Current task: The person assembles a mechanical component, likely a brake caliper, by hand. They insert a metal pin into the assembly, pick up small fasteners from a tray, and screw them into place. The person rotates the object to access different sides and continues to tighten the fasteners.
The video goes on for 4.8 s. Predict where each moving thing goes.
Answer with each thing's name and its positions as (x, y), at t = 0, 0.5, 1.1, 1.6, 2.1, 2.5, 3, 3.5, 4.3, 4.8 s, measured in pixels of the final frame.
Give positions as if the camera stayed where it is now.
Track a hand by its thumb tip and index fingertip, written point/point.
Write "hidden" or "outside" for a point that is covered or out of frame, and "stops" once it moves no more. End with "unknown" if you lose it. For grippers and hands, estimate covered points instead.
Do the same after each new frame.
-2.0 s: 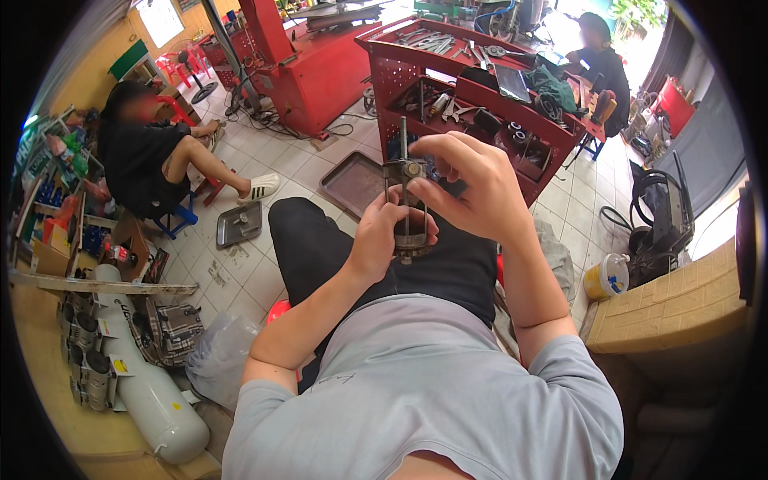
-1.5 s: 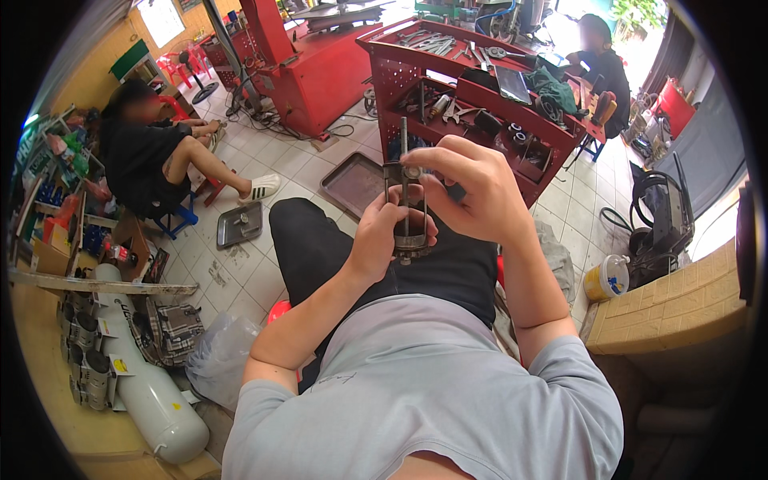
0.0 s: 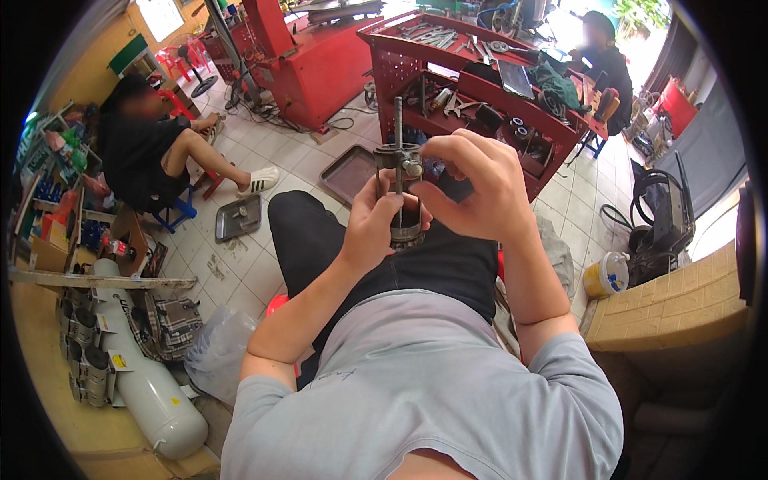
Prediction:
right hand: (421, 181)/(428, 159) (423, 185)/(425, 162) (423, 184)/(425, 159) (422, 178)/(422, 158) (422, 176)/(414, 151) (416, 180)/(416, 157) (422, 170)/(413, 148) (416, 176)/(424, 155) (421, 170)/(420, 150) (424, 168)/(418, 140)

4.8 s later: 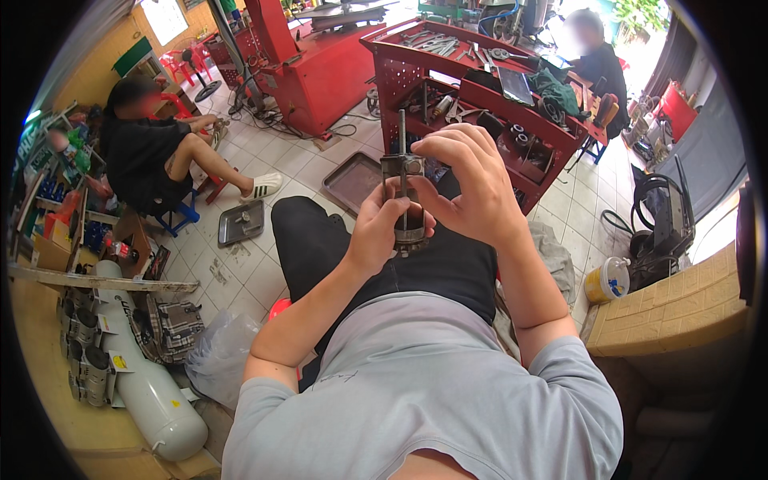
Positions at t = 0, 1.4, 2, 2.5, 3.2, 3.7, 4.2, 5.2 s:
cylindrical metal assembly with rod and side bolts: (404, 198) (403, 196) (387, 180) (375, 186) (361, 204) (373, 190) (400, 187) (364, 175)
left hand: (404, 198)/(416, 184) (404, 190)/(413, 185) (394, 191)/(394, 175) (372, 202)/(366, 176) (368, 196)/(351, 184) (376, 198)/(362, 186) (389, 195)/(368, 172) (377, 183)/(362, 163)
right hand: (425, 175)/(419, 147) (414, 186)/(408, 158) (412, 211)/(407, 190) (411, 224)/(427, 200) (401, 235)/(414, 225) (405, 219)/(425, 192) (413, 203)/(424, 197) (387, 210)/(404, 192)

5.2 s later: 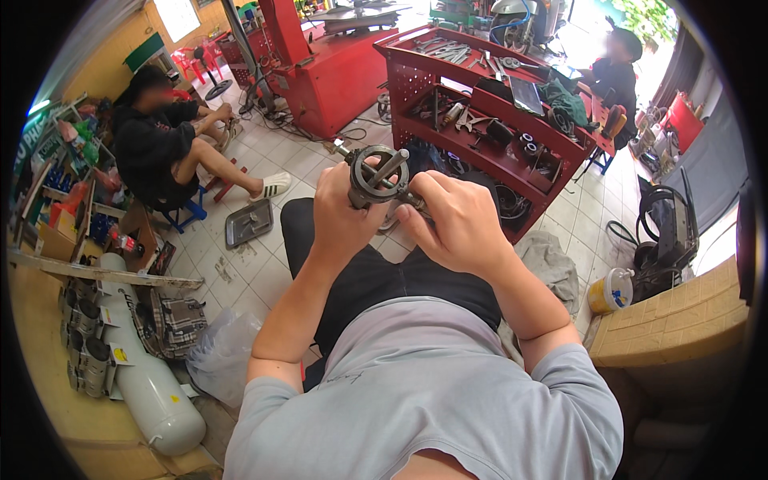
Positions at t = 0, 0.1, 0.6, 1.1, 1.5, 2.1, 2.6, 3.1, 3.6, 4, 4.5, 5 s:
cylindrical metal assembly with rod and side bolts: (379, 179) (379, 179) (380, 181) (382, 187) (428, 193) (443, 216) (443, 212) (440, 205) (413, 210) (414, 208) (410, 205) (394, 173)
left hand: (390, 188)/(377, 168) (391, 192)/(380, 171) (390, 198)/(381, 172) (364, 210)/(383, 171) (417, 235)/(418, 191) (405, 227)/(392, 217) (408, 224)/(392, 206) (434, 269)/(433, 203) (434, 247)/(435, 221) (432, 232)/(432, 226) (428, 223)/(426, 220) (400, 165)/(406, 177)
right hand: (401, 214)/(417, 197) (401, 213)/(420, 199) (406, 210)/(421, 208) (394, 225)/(415, 178) (405, 221)/(406, 163) (435, 259)/(417, 200) (431, 252)/(418, 196) (420, 242)/(416, 181) (441, 197)/(429, 164) (441, 165)/(448, 177) (435, 153)/(441, 180) (406, 131)/(409, 151)

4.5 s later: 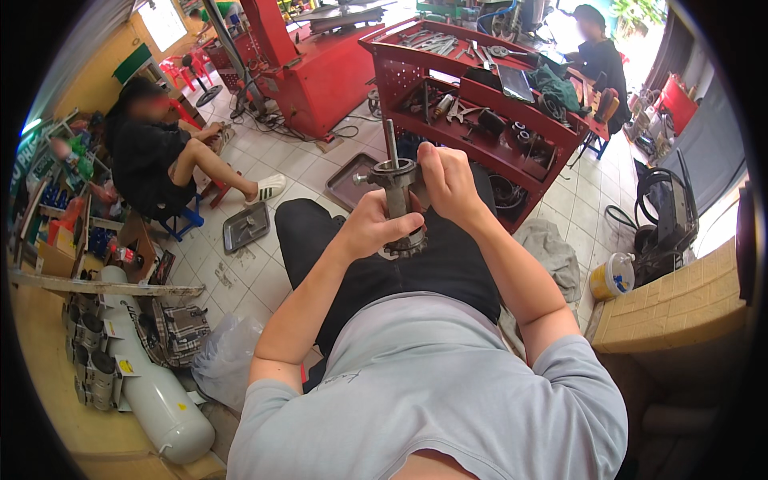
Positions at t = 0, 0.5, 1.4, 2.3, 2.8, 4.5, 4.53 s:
cylindrical metal assembly with rod and side bolts: (400, 200) (384, 168) (351, 174) (378, 180) (381, 181) (385, 175) (385, 175)
left hand: (418, 217)/(417, 215) (390, 161)/(397, 172) (358, 164)/(359, 176) (380, 168)/(387, 182) (382, 168)/(391, 185) (384, 161)/(393, 182) (384, 161)/(393, 182)
right hand: (422, 146)/(430, 173) (394, 125)/(398, 145) (405, 203)/(404, 203) (388, 221)/(396, 217) (393, 224)/(398, 221) (394, 230)/(397, 227) (393, 230)/(397, 227)

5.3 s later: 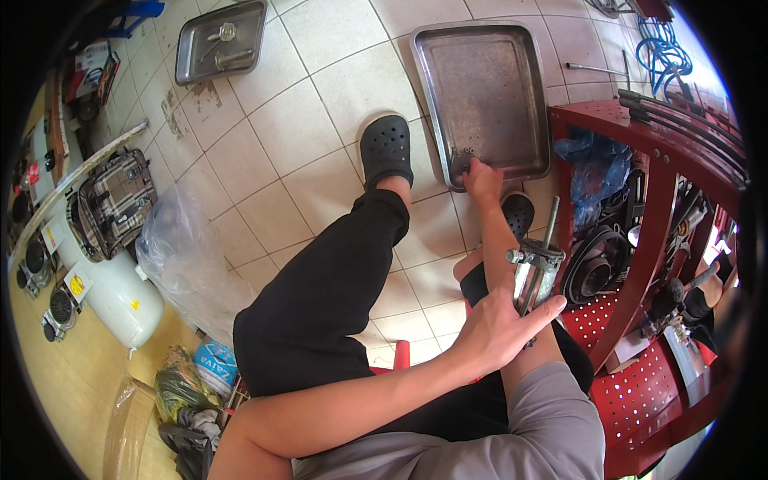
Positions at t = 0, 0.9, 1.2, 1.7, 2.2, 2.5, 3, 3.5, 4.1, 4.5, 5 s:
cylindrical metal assembly with rod and side bolts: (535, 275) (537, 277) (538, 278) (537, 277) (538, 276) (551, 265) (532, 365) outside outside outside outside
small steel bolt: hidden hidden hidden hidden hidden hidden (589, 410) outside outside outside outside
left hand: (560, 299)/(529, 285) (563, 302)/(534, 285) (562, 303)/(533, 288) (563, 303)/(533, 284) (564, 300)/(531, 283) (574, 288)/(558, 272) (557, 380)/(557, 349) outside outside outside outside
right hand: (465, 174)/(472, 169) (469, 174)/(475, 171) (468, 174)/(475, 171) (466, 173)/(474, 170) (464, 171)/(469, 171) (481, 158)/(489, 159) (575, 419)/(592, 400) outside outside outside outside

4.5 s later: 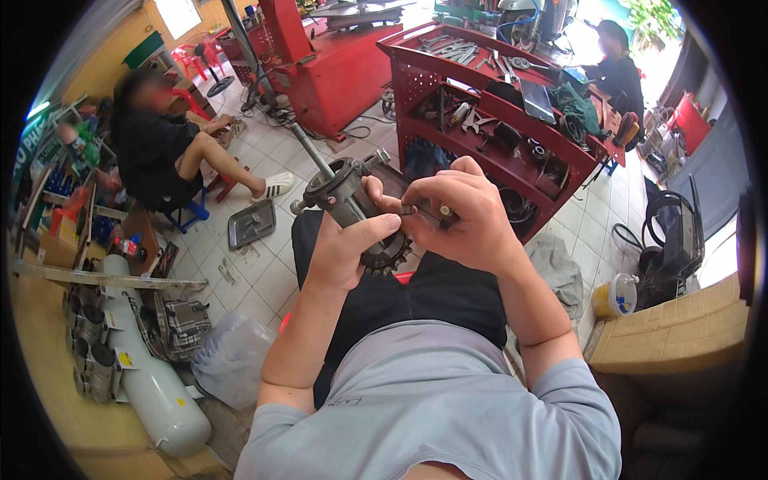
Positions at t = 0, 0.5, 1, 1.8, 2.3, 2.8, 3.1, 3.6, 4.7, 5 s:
cylindrical metal assembly with rod and side bolts: (355, 211) (351, 224) (357, 227) (376, 239) (365, 233) (354, 228) (358, 226) (360, 222) (351, 221) (359, 219)
small steel bolt: (409, 210) (404, 230) (409, 234) (411, 244) (406, 234) (414, 231) (408, 231) (413, 221) (413, 197) (413, 213)
left hand: (391, 221)/(375, 195) (392, 235)/(377, 207) (397, 238)/(381, 204) (400, 241)/(397, 218) (384, 230)/(380, 211) (387, 233)/(373, 207) (394, 234)/(374, 210) (391, 222)/(374, 207) (379, 219)/(365, 202) (368, 209)/(368, 203)
right hand: (413, 220)/(411, 201) (411, 237)/(405, 221) (413, 242)/(407, 227) (425, 233)/(428, 217) (424, 244)/(425, 235) (421, 242)/(435, 227) (415, 242)/(450, 234) (429, 238)/(429, 214) (431, 196)/(418, 207) (425, 194)/(418, 191)

